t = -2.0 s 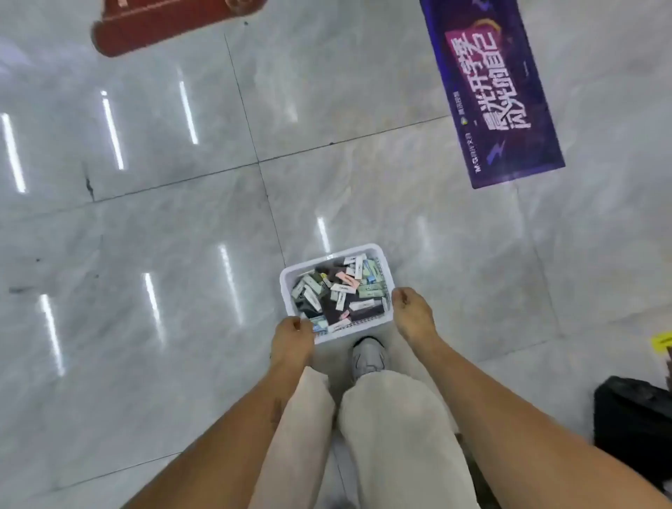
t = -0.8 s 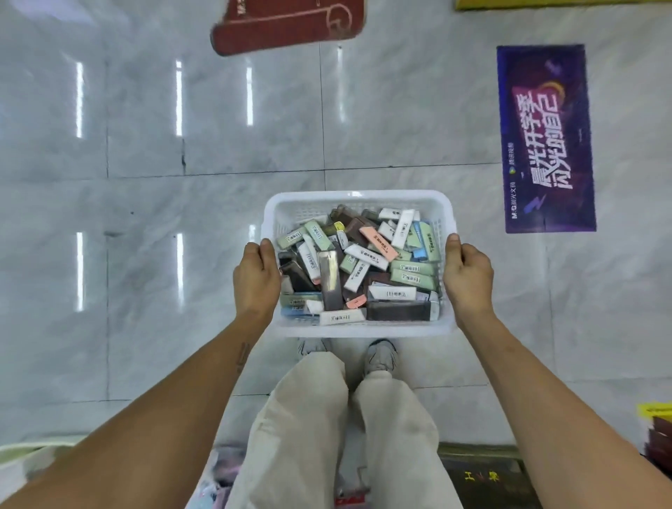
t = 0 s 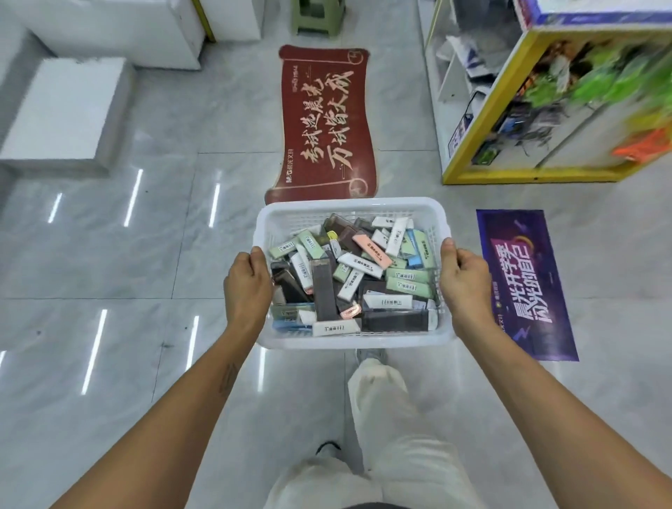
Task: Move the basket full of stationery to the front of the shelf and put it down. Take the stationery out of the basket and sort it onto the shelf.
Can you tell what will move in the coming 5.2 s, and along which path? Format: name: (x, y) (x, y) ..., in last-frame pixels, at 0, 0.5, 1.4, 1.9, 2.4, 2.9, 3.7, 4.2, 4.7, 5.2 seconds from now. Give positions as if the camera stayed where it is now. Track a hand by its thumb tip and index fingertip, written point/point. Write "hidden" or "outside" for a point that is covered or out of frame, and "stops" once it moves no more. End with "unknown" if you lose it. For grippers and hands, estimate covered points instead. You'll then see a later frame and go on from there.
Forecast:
white plastic basket of stationery: (354, 273) (337, 111) outside outside outside outside outside outside outside (388, 3)
left hand: (254, 247)/(264, 271) (245, 75)/(251, 96) outside outside outside outside outside outside outside outside
right hand: (449, 239)/(444, 273) (416, 61)/(413, 93) outside outside outside outside outside outside outside (392, 16)/(389, 19)

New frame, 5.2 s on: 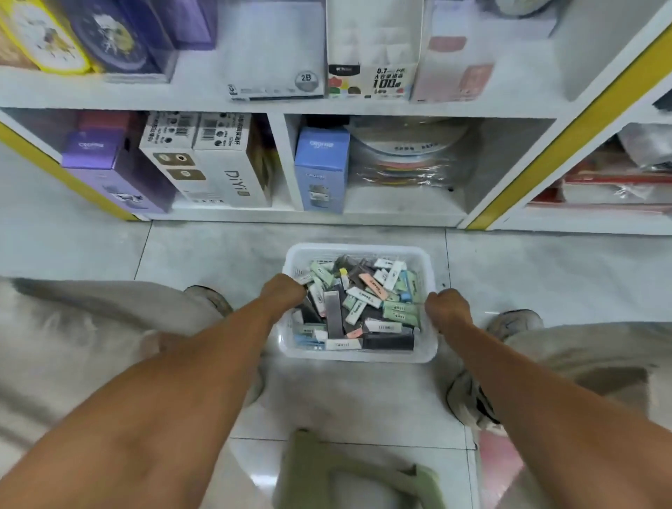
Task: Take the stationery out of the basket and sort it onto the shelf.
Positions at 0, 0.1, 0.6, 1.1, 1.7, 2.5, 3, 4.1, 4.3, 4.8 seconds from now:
white plastic basket of stationery: (358, 303) (357, 304) (352, 251) stops
handful of erasers and pencil lead cases: hidden hidden hidden hidden (381, 297) (383, 302) (362, 289) (383, 54) outside outside
pink-capped pencil lead case: hidden hidden hidden hidden hidden hidden hidden (450, 75) outside outside
left hand: (302, 293)/(297, 295) (305, 297)/(300, 301) (353, 318)/(363, 281) (367, 332)/(362, 290) (366, 319)/(366, 299) (372, 325)/(376, 304) (347, 303)/(352, 283) (380, 92)/(395, 45) (371, 27)/outside outside
right hand: (433, 297)/(432, 307) (429, 310)/(428, 314) (393, 315)/(394, 292) (393, 322)/(395, 304) (398, 320)/(399, 298) (403, 319)/(400, 296) (398, 316)/(399, 297) (460, 8)/(465, 16) outside outside

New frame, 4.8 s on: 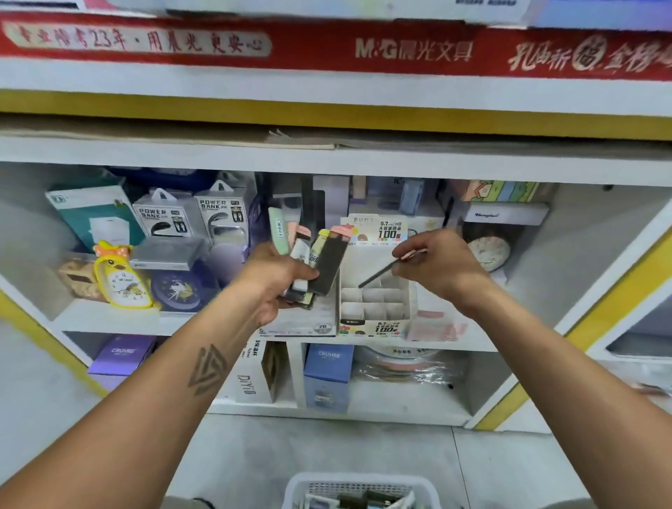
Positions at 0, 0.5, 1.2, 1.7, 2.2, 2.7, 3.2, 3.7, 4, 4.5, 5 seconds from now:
handful of erasers and pencil lead cases: (309, 260) (302, 260) (308, 255) (305, 252) (313, 253) (325, 259) (315, 255) (329, 257) (312, 248) (322, 255) (335, 260)
pink-capped pencil lead case: (385, 270) (356, 264) (350, 263) (346, 262) hidden hidden hidden hidden hidden hidden hidden
pink-capped pencil lead case: (330, 260) (325, 260) (363, 261) (362, 257) (348, 269) hidden hidden hidden hidden hidden hidden
yellow-capped pencil lead case: hidden hidden (327, 252) (320, 249) (331, 248) (382, 249) (373, 260) (369, 268) hidden hidden hidden
yellow-capped pencil lead case: hidden hidden hidden hidden hidden (341, 273) (331, 264) (345, 267) (377, 258) (370, 273) (370, 273)
left hand: (319, 278)/(313, 256) (318, 278)/(305, 256) (329, 277)/(322, 254) (323, 271)/(315, 252) (329, 275)/(325, 253) (337, 284)/(338, 259) (331, 274)/(329, 253) (345, 279)/(345, 254) (335, 274)/(332, 257) (343, 278)/(340, 264) (357, 279)/(360, 274)
right hand: (390, 264)/(392, 260) (364, 246)/(366, 245) (376, 239)/(384, 231) (375, 241)/(364, 238) (364, 247)/(359, 247) (404, 225)/(407, 226) (386, 240)/(383, 236) (370, 239)/(371, 236) (390, 236)/(392, 230) (388, 253)/(379, 239) (371, 243)/(368, 246)

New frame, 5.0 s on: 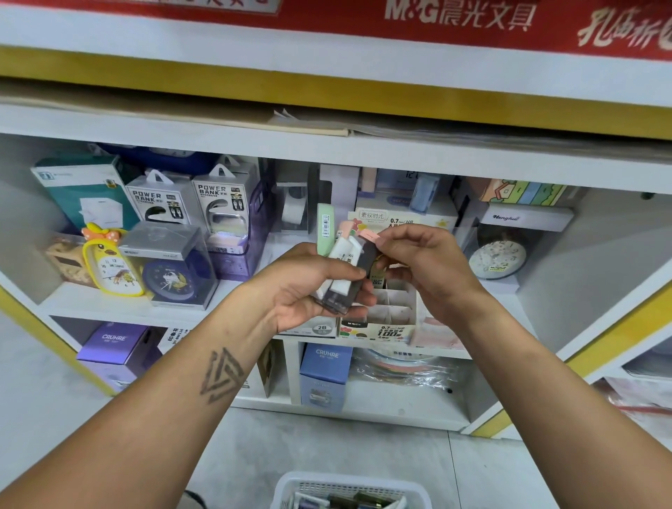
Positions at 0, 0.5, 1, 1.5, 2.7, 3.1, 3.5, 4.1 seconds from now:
handful of erasers and pencil lead cases: (340, 259) (331, 252) (310, 242) (321, 246) (310, 245) (332, 254) (331, 267) (266, 251)
pink-capped pencil lead case: (353, 273) (362, 275) (371, 259) (355, 271) hidden hidden hidden hidden
pink-capped pencil lead case: hidden (349, 254) (325, 249) (337, 261) (361, 265) hidden hidden hidden
pink eraser: hidden hidden (312, 229) (324, 232) (315, 240) (343, 249) (369, 254) (322, 299)
left hand: (363, 282)/(366, 276) (342, 270)/(344, 263) (323, 257)/(325, 254) (333, 264)/(342, 256) (329, 263)/(321, 262) (354, 278)/(356, 278) (349, 289)/(351, 290) (286, 271)/(287, 268)
right hand: (379, 242)/(377, 245) (383, 253)/(374, 239) (391, 245)/(383, 239) (364, 243)/(354, 241) (371, 250)/(369, 238) (361, 241)/(356, 247) (381, 236)/(374, 242) (326, 288)/(321, 286)

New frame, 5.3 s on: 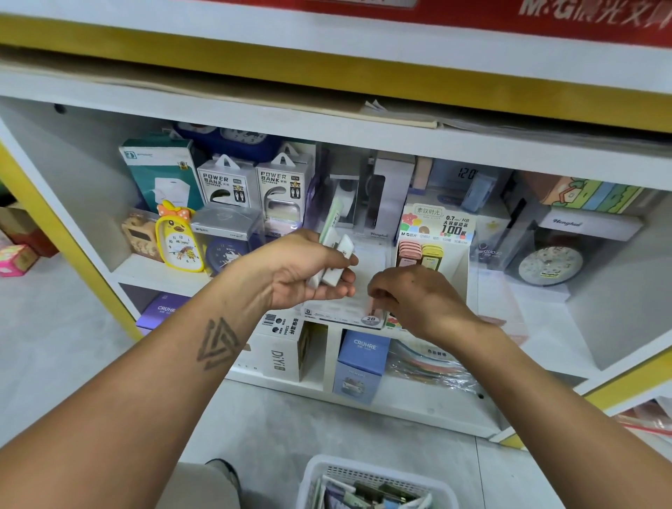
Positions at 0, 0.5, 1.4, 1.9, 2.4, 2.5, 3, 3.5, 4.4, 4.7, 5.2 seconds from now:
handful of erasers and pencil lead cases: (333, 247) (386, 249) (351, 237) (293, 250) (287, 253) (286, 252) (316, 253) (327, 251) hidden hidden hidden
white eraser: (338, 262) (406, 277) (390, 275) (324, 290) (315, 292) (316, 292) (313, 297) stops
white eraser: hidden (379, 264) (352, 253) (292, 261) (285, 263) (285, 262) (315, 264) (334, 266) (328, 278) (317, 285) hidden
green eraser: hidden hidden hidden hidden hidden hidden hidden hidden (289, 243) (286, 253) (328, 261)
left hand: (352, 265)/(354, 265) (409, 281)/(411, 285) (362, 229)/(371, 258) (297, 250)/(308, 257) (286, 259)/(295, 255) (285, 259)/(294, 255) (316, 263)/(323, 260) (328, 265)/(330, 263) (281, 226)/(294, 262) (278, 244)/(290, 257) (313, 262)/(318, 266)
right hand: (377, 292)/(371, 295) (418, 254)/(415, 255) (405, 265)/(406, 258) (335, 279)/(331, 272) (321, 277)/(319, 275) (322, 278)/(319, 277) (329, 258)/(327, 250) (339, 280)/(340, 260) (331, 269)/(325, 265) (328, 279)/(316, 281) (334, 250)/(332, 251)

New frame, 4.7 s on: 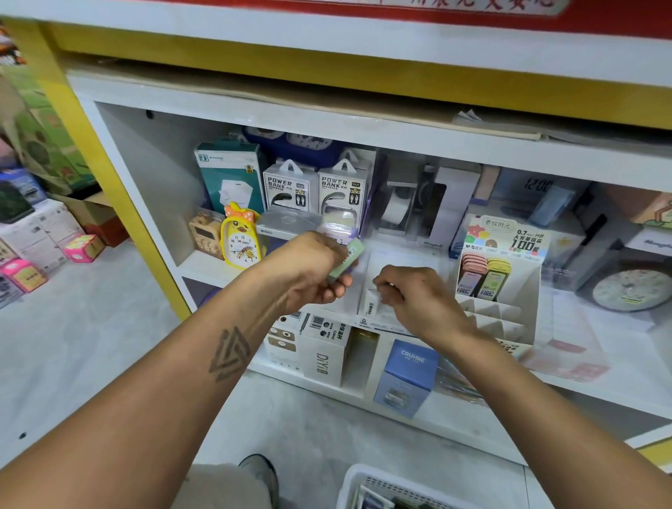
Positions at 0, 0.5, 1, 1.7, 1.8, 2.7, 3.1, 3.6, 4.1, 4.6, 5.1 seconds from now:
green eraser: (346, 259) (389, 270) (403, 281) (391, 300) (390, 301) (387, 308) (387, 303) (386, 297) hidden hidden hidden
left hand: (343, 250)/(355, 265) (378, 271)/(381, 275) (395, 276)/(390, 258) (359, 300)/(377, 280) (356, 298)/(375, 281) (357, 319)/(372, 289) (385, 355)/(393, 338) outside outside outside outside
right hand: (387, 288)/(375, 289) (401, 261)/(398, 260) (388, 296)/(394, 270) (400, 294)/(396, 288) (399, 297)/(395, 291) (398, 297)/(390, 298) (441, 345)/(422, 341) outside outside outside outside

